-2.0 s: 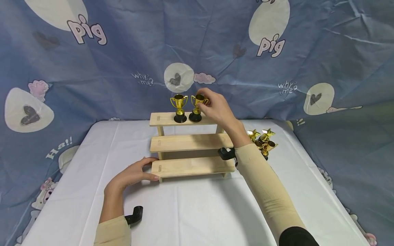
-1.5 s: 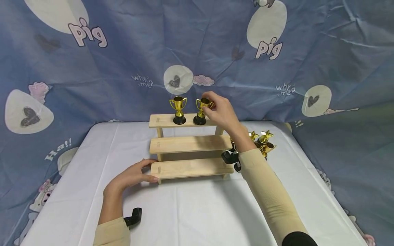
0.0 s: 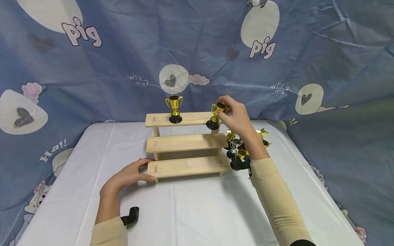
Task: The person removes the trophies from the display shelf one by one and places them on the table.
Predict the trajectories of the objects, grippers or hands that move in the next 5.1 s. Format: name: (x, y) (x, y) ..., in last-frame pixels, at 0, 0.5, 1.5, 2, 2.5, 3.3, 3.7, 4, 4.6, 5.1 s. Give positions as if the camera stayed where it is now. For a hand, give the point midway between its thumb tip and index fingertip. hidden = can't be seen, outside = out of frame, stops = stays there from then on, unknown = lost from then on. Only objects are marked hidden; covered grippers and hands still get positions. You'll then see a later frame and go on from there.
gold cup trophy with black base: (217, 116) (222, 119) (231, 128) (236, 131) (242, 134) (249, 136) (251, 136) (254, 136) (259, 136) (261, 139)
right hand: (214, 107) (219, 110) (228, 119) (233, 123) (238, 125) (246, 129) (248, 130) (251, 130) (257, 132) (259, 134)

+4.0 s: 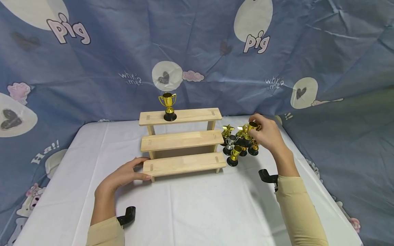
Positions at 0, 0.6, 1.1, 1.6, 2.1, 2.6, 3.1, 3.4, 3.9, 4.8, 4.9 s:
gold cup trophy with black base: (249, 133) (255, 132) (257, 135) (253, 145) (249, 149) (248, 153) stops
right hand: (246, 126) (252, 128) (254, 130) (250, 137) (247, 143) (245, 146) (243, 147) (243, 147) (243, 148) (241, 146) (242, 145)

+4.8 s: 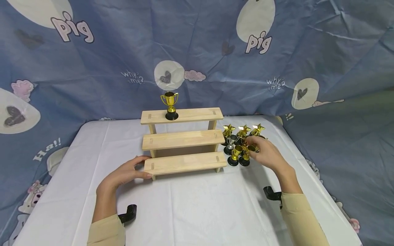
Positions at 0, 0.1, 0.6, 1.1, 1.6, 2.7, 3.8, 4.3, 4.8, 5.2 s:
right hand: (242, 146) (243, 145) (240, 137) (234, 132) (225, 130) (207, 126) (193, 118) (187, 113) (183, 108) (178, 103)

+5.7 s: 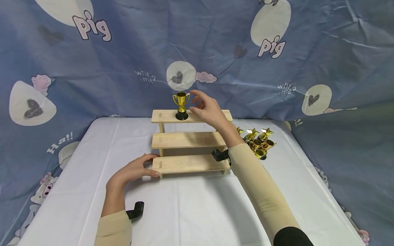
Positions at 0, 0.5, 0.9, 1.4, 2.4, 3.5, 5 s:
gold cup trophy with black base: (182, 106) (182, 106) (182, 106) (182, 106) (188, 107) (198, 110) (208, 120)
right hand: (185, 100) (182, 99) (178, 96) (177, 98) (184, 99) (194, 102) (205, 111)

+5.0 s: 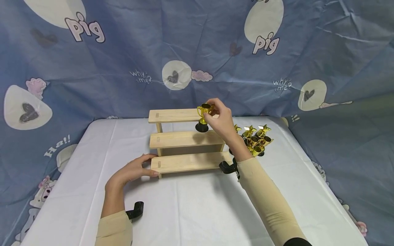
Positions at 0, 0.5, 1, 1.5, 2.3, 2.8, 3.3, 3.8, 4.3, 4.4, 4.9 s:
gold cup trophy with black base: (204, 118) (210, 120) (213, 123) (219, 126) (225, 130) (230, 132) (237, 133) (244, 135) (251, 135) (252, 136) (257, 138)
right hand: (201, 110) (207, 112) (210, 114) (217, 117) (223, 121) (227, 123) (235, 125) (242, 126) (250, 128) (252, 128) (257, 132)

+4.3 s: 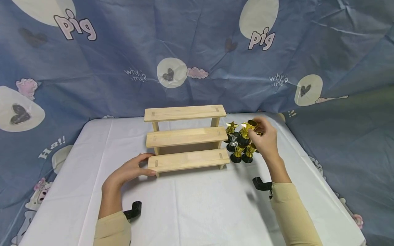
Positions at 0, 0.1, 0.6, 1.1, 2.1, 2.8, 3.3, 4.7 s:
gold cup trophy with black base: (247, 133) (249, 133) (254, 135) (258, 135) (268, 137) (273, 139) (271, 145) (264, 152)
right hand: (247, 125) (248, 125) (254, 129) (257, 128) (268, 130) (275, 132) (271, 137) (263, 147)

